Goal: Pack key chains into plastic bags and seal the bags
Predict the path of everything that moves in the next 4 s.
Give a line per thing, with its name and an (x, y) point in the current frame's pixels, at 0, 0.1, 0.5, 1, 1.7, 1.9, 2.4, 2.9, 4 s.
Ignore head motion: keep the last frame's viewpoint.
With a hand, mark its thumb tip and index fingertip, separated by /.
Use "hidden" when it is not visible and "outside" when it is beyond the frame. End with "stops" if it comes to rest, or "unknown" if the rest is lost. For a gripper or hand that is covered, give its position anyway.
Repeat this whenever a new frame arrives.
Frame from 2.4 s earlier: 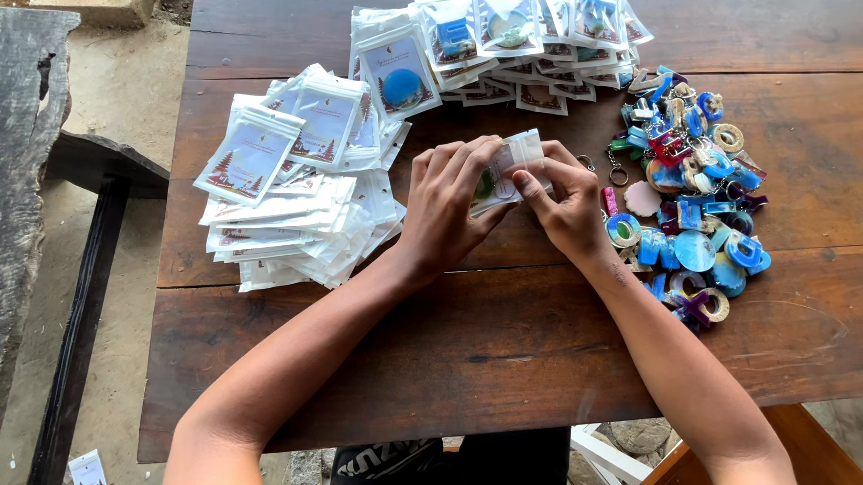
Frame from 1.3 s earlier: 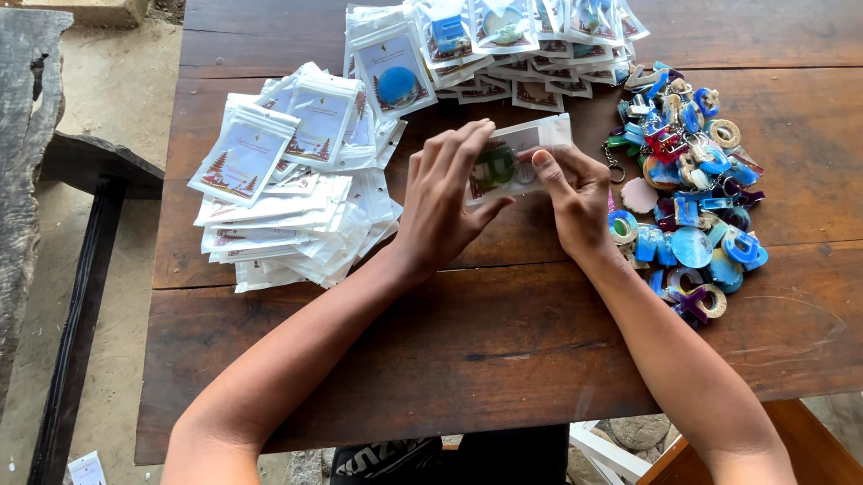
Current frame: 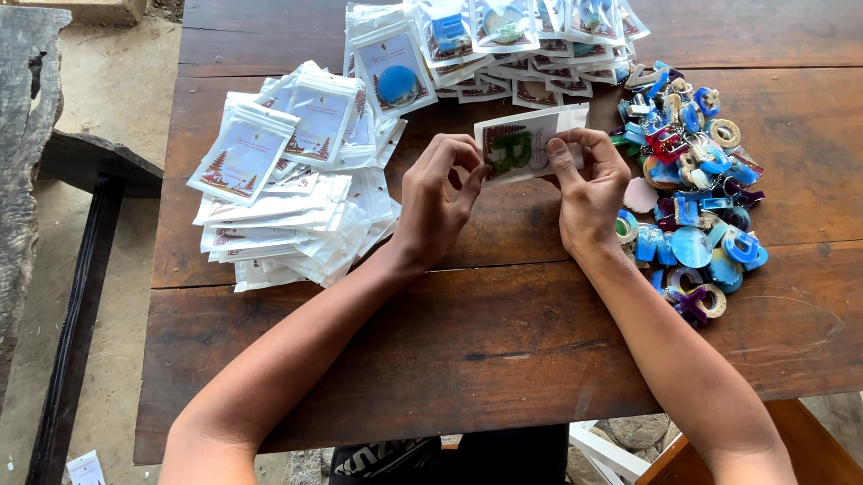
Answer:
left hand: (486, 167)/(479, 165) (482, 164)/(486, 157) (473, 159)/(489, 139) (468, 159)/(481, 130) (466, 160)/(482, 129) (466, 158)/(479, 121) (465, 163)/(469, 117) stops

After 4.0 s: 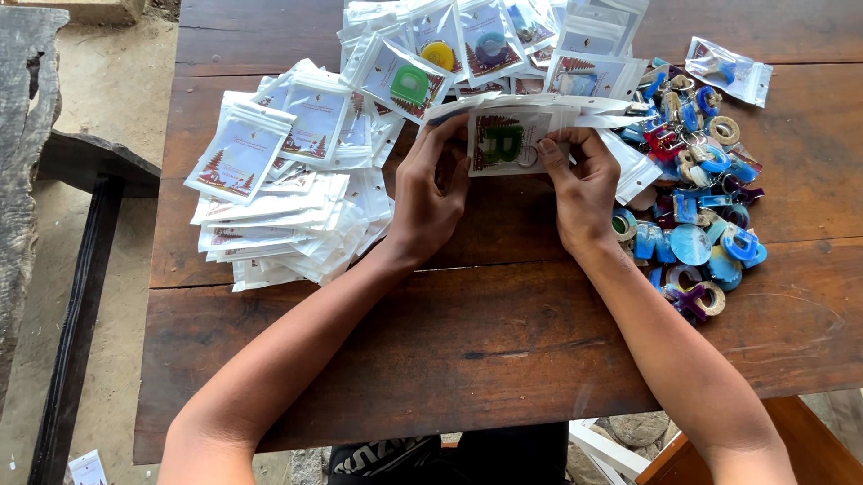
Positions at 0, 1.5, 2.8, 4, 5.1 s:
plastic bag with green letter R key chain: (519, 140) (520, 141) (519, 148) (524, 114) (510, 119)
left hand: (461, 157)/(465, 109) (462, 156)/(467, 108) (472, 156)/(468, 99) (448, 130)/(465, 123) (391, 109)/(384, 44)
right hand: (543, 140)/(549, 138) (544, 140)/(550, 136) (553, 139)/(567, 124) (547, 81)/(543, 65) (529, 86)/(526, 71)

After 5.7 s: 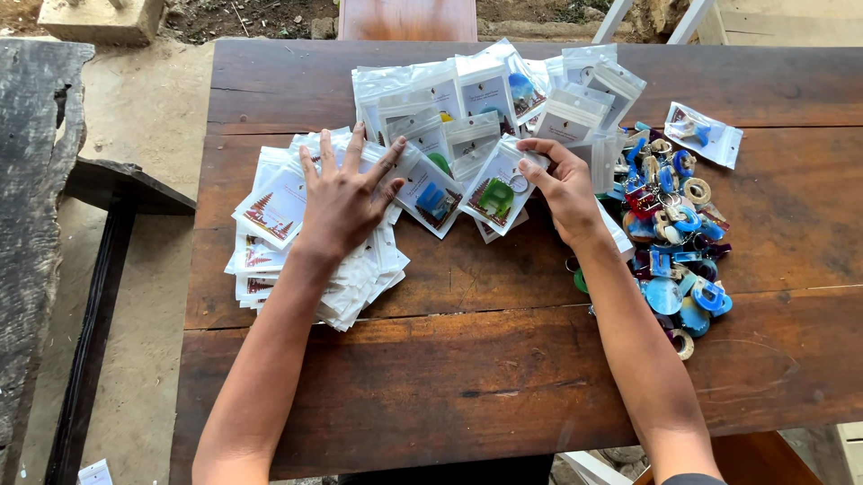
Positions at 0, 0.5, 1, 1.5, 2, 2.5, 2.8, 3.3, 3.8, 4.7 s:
plastic bag with green letter R key chain: (503, 186) (503, 189) (507, 196) (503, 201) (494, 207) (485, 211) (473, 223) (476, 226) (485, 218) (485, 210)
left hand: (404, 179)/(406, 139) (404, 180)/(406, 139) (404, 181)/(406, 140) (407, 182)/(407, 141) (401, 182)/(404, 139) (452, 198)/(443, 146) (467, 212)/(458, 187) (469, 219)/(464, 240) (495, 258)/(489, 256) (488, 251)/(485, 252)
right hand: (519, 164)/(518, 145) (524, 160)/(522, 143) (525, 163)/(528, 145) (514, 175)/(516, 153) (508, 178)/(505, 156) (494, 184)/(492, 160) (479, 192)/(483, 165) (482, 189)/(477, 219) (515, 181)/(504, 217) (518, 199)/(510, 232)

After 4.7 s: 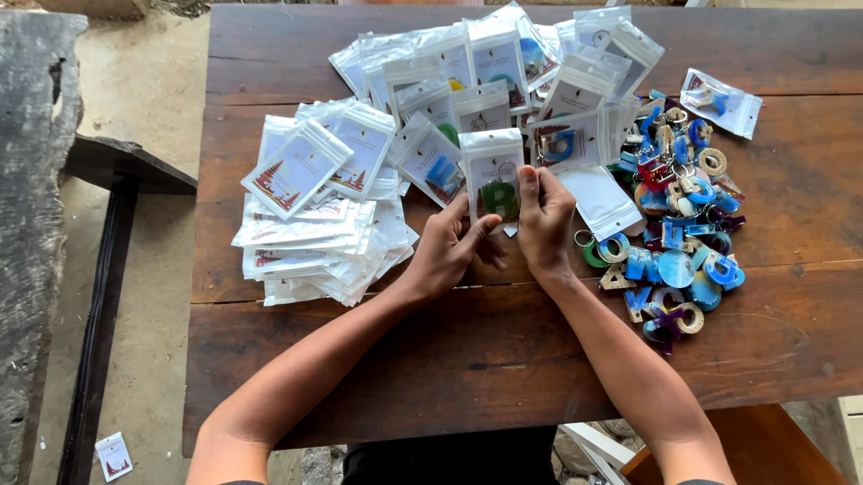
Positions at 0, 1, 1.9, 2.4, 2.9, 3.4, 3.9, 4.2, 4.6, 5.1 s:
plastic bag with green letter R key chain: (495, 179) (488, 173) (541, 121) (524, 136) stops
plastic bag with blue letter T key chain: (599, 201) (599, 201) (599, 201) (599, 201) (599, 201) (599, 201) (596, 174) (627, 178) (602, 188) (644, 141)
left hand: (499, 219)/(496, 220) (494, 215)/(491, 196) (504, 239)/(514, 200) (514, 234)/(514, 194) (511, 236)/(505, 193) (509, 237)/(501, 195) (495, 236)/(498, 195) (502, 235)/(499, 191) stops
right hand: (529, 167)/(520, 201) (522, 171)/(513, 180) (551, 151)/(551, 139) (528, 162)/(539, 145) (521, 175)/(522, 156) (556, 213)/(590, 171) (625, 178)/(622, 164) (669, 178)/(667, 158) (642, 162)/(634, 163) (658, 172)/(689, 148)

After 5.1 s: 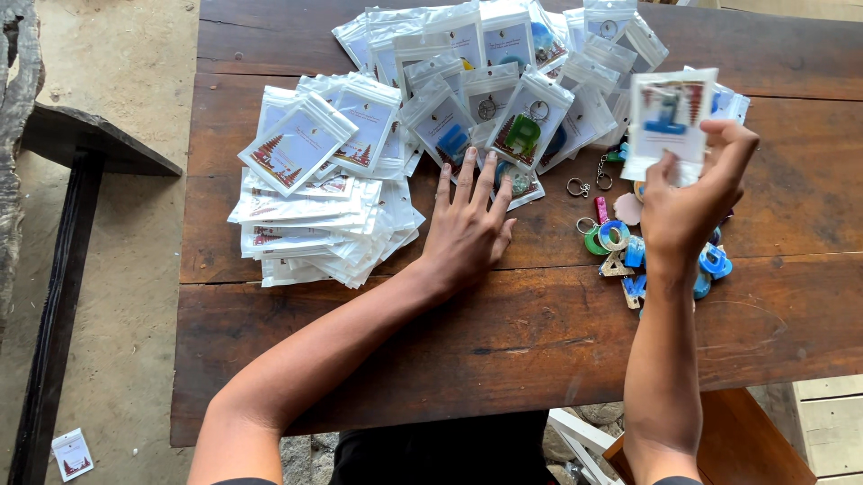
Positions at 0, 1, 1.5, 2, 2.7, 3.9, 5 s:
plastic bag with blue letter T key chain: (669, 125) (523, 94) (503, 111) stops
empty plastic bag with printed card: hidden hidden hidden hidden (322, 207) (492, 155) (491, 205)
left hand: (510, 221)/(509, 177) (509, 222)/(507, 178) (508, 223)/(507, 177) (509, 226)/(509, 188) (502, 225)/(510, 178) (511, 212)/(509, 166) (497, 190)/(496, 136)
right hand: (670, 161)/(706, 136) (529, 65)/(541, 50) (504, 87)/(508, 67) (379, 205)/(371, 182) (350, 243)/(336, 223) (500, 201)/(513, 177) (541, 202)/(530, 170)

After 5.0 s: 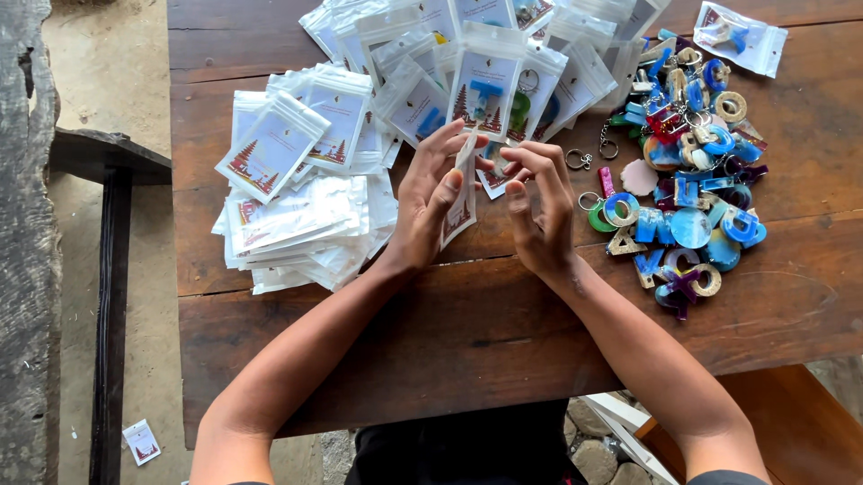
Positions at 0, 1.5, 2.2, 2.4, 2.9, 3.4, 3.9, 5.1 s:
empty plastic bag with printed card: (461, 193) (482, 227) (478, 222) (477, 221) (481, 221) (483, 218) (481, 220) (473, 222)
left hand: (461, 177)/(463, 116) (498, 196)/(521, 173) (498, 189)/(518, 179) (500, 195)/(522, 184) (499, 190)/(520, 183) (506, 188)/(529, 190) (490, 193)/(516, 187) (494, 191)/(520, 186)
right hand: (514, 184)/(504, 149) (503, 199)/(501, 223) (492, 199)/(497, 224) (499, 194)/(496, 221) (511, 184)/(495, 214) (519, 175)/(495, 206) (514, 179)/(496, 203) (504, 190)/(492, 208)

